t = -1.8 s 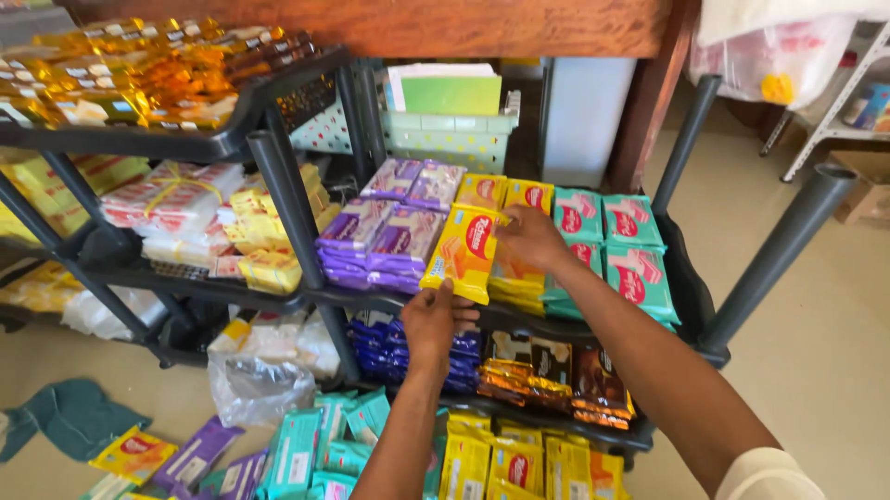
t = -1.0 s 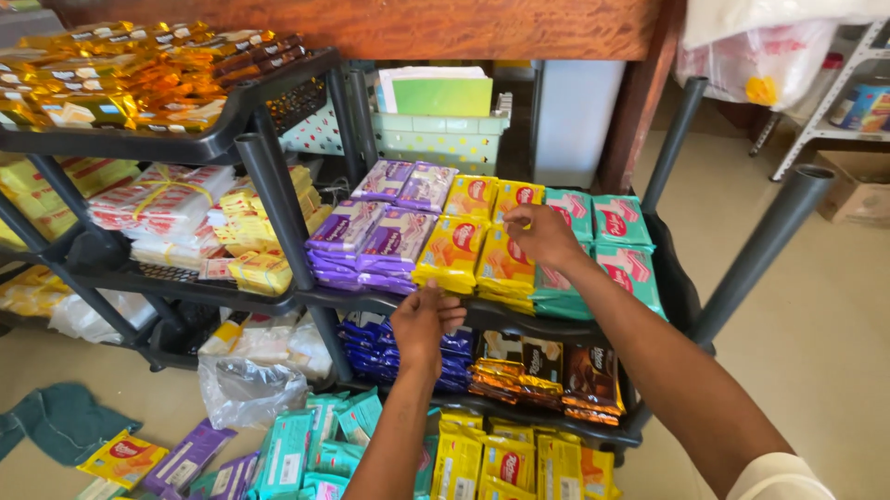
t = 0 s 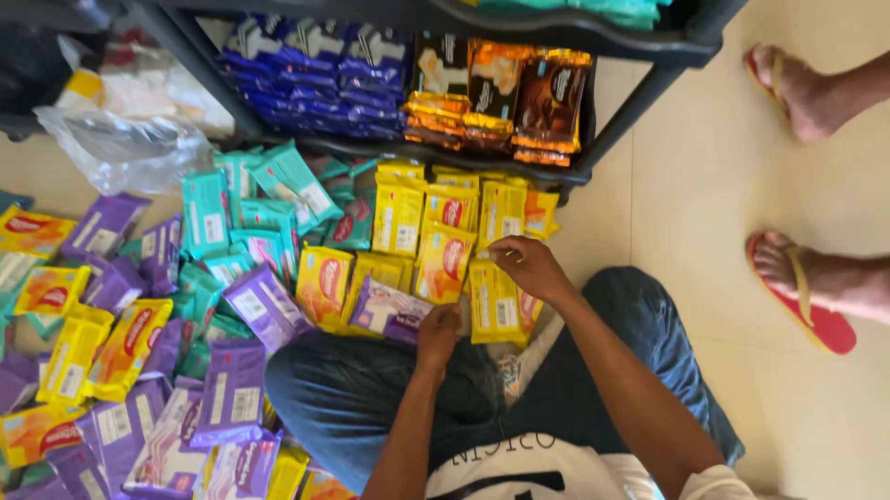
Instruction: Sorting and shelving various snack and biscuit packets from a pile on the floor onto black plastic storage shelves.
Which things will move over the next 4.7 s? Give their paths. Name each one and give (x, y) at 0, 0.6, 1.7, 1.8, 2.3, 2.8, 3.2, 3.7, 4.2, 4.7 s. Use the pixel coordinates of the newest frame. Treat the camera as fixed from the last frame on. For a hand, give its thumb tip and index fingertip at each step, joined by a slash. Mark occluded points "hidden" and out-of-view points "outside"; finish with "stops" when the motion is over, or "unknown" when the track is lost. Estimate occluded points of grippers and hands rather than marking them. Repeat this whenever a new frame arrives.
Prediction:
yellow Richeese wafer packet: (495, 300) (473, 296) (471, 297) (471, 296) (440, 262) (414, 135) outside outside outside outside
left hand: (454, 313)/(458, 308) (457, 326)/(461, 317) (453, 329)/(455, 318) (454, 329)/(460, 325) (427, 304)/(436, 301) (410, 217)/(426, 226) (403, 66)/(422, 91) outside outside outside
right hand: (493, 257)/(490, 251) (491, 291)/(497, 262) (498, 276)/(499, 265) (499, 273)/(500, 262) (480, 234)/(481, 215) (482, 114)/(490, 86) outside outside outside outside

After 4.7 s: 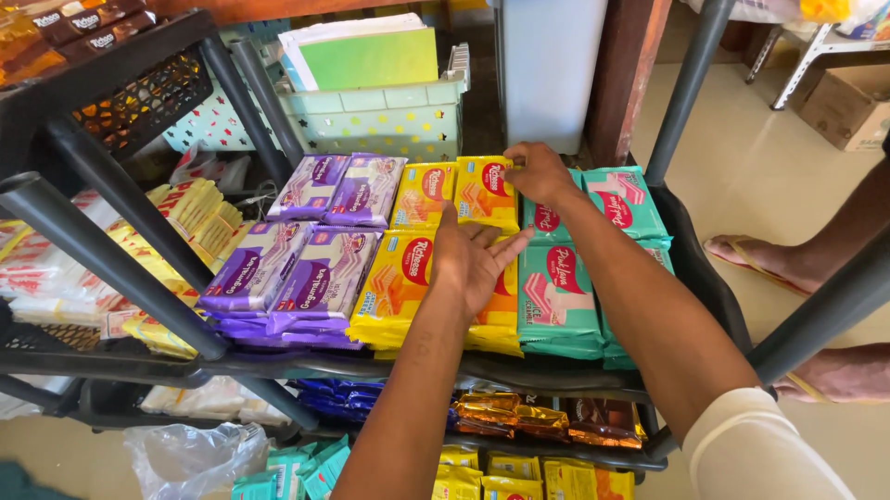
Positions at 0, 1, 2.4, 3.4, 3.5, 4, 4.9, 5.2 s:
left hand: (445, 199)/(482, 224) (447, 212)/(468, 225) (439, 440)/(476, 425) outside outside outside outside outside
right hand: (504, 174)/(510, 157) (490, 184)/(487, 167) (482, 364)/(476, 334) outside outside outside outside outside

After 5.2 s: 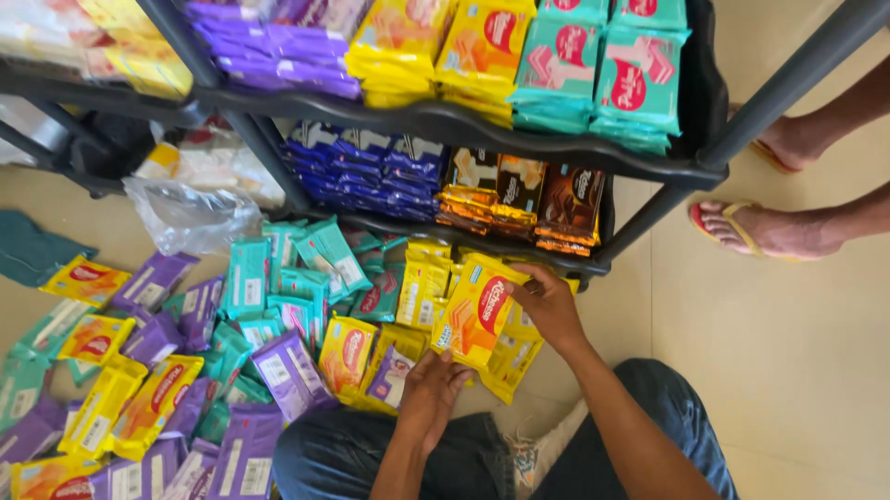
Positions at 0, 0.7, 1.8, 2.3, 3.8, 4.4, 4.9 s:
yellow Richeese wafer packet: (478, 310) (493, 131) (474, 37) stops
purple wafer packet: (392, 378) (392, 378) (392, 378) (392, 378) (392, 378) (392, 378) (406, 394)
left hand: (446, 352)/(456, 342) (452, 199)/(456, 189) (449, 92)/(473, 90) (448, 100)/(468, 96) (450, 107)/(460, 104) (409, 280)/(426, 277) (415, 419)/(417, 409)
right hand: (506, 288)/(509, 272) (535, 102)/(543, 81) (466, 95)/(486, 39) (466, 98)/(484, 41) outside/(521, 5) (468, 226)/(462, 212) (427, 403)/(427, 378)

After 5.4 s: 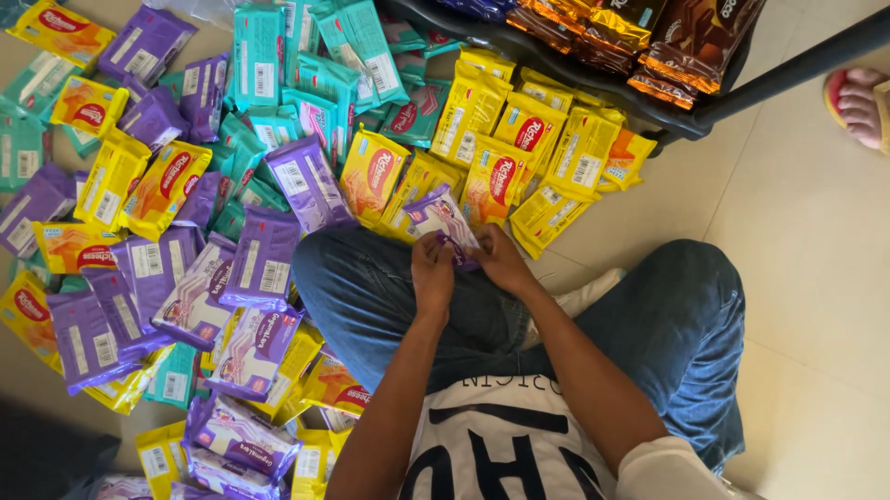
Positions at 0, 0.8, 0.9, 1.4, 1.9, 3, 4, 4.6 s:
teal Pink Lava wafer packet: (416, 114) (416, 114) (407, 123) (456, 207) (455, 203) outside outside outside
left hand: (448, 246)/(439, 234) (441, 248)/(432, 236) (439, 247)/(433, 238) (429, 233)/(437, 222) (439, 239)/(440, 222) outside outside outside
right hand: (466, 250)/(473, 239) (422, 170)/(422, 133) (415, 167)/(411, 139) (470, 252)/(463, 249) (479, 237)/(490, 198) (792, 4)/outside outside outside

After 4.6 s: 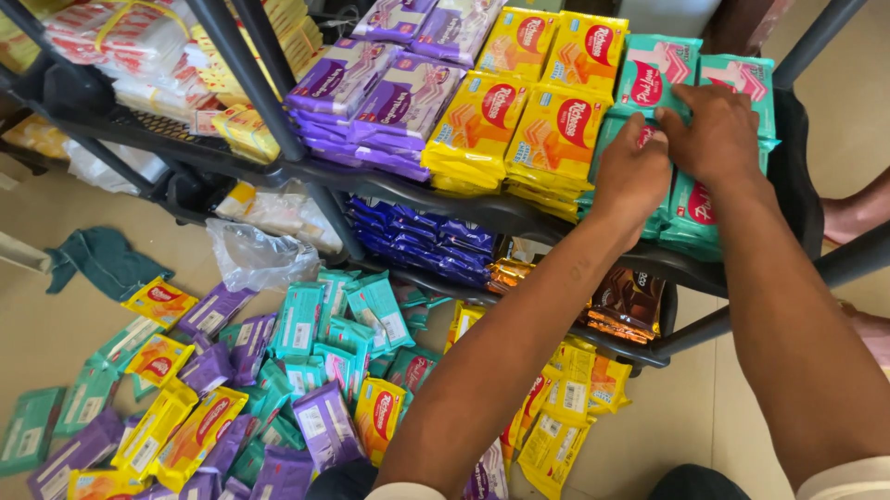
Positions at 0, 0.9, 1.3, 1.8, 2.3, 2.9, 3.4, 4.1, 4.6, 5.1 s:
teal Pink Lava wafer packet: (658, 75) (675, 81) stops
teal Pink Lava wafer packet: (406, 434) (406, 434) (406, 434) (406, 434) (406, 434) (399, 439) (455, 463) (479, 482) (475, 470) (472, 469)
left hand: (658, 136)/(645, 118) (397, 441)/(414, 429) outside/(398, 482) outside/(388, 488) outside/(391, 479) (371, 491)/(394, 475) (406, 491)/(414, 475) outside/(456, 489) outside/(450, 479) outside/(447, 486)
right hand: (659, 116)/(676, 92) (574, 350)/(572, 336) (643, 348)/(677, 313) (666, 323)/(693, 295) (621, 341)/(632, 319) (400, 453)/(408, 436) (480, 447)/(481, 433) (502, 447)/(500, 434) (497, 458)/(497, 441) (496, 454)/(497, 436)

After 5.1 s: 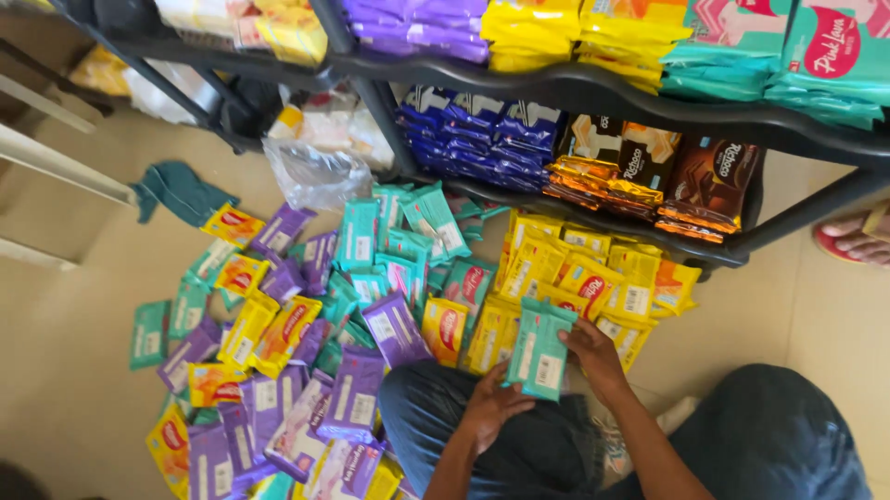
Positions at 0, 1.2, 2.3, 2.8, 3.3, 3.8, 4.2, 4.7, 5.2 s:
teal Pink Lava wafer packet: (540, 349) (685, 160) outside outside outside outside outside hidden hidden
left hand: (522, 386)/(517, 362) (624, 236)/(628, 207) outside outside outside outside (578, 292)/(580, 302) (543, 379)/(547, 377) (535, 380)/(536, 369)
right hand: (563, 334)/(563, 321) (721, 171)/(756, 139) outside outside outside outside (726, 182)/(730, 170) (566, 382)/(560, 371) (556, 403)/(553, 396)

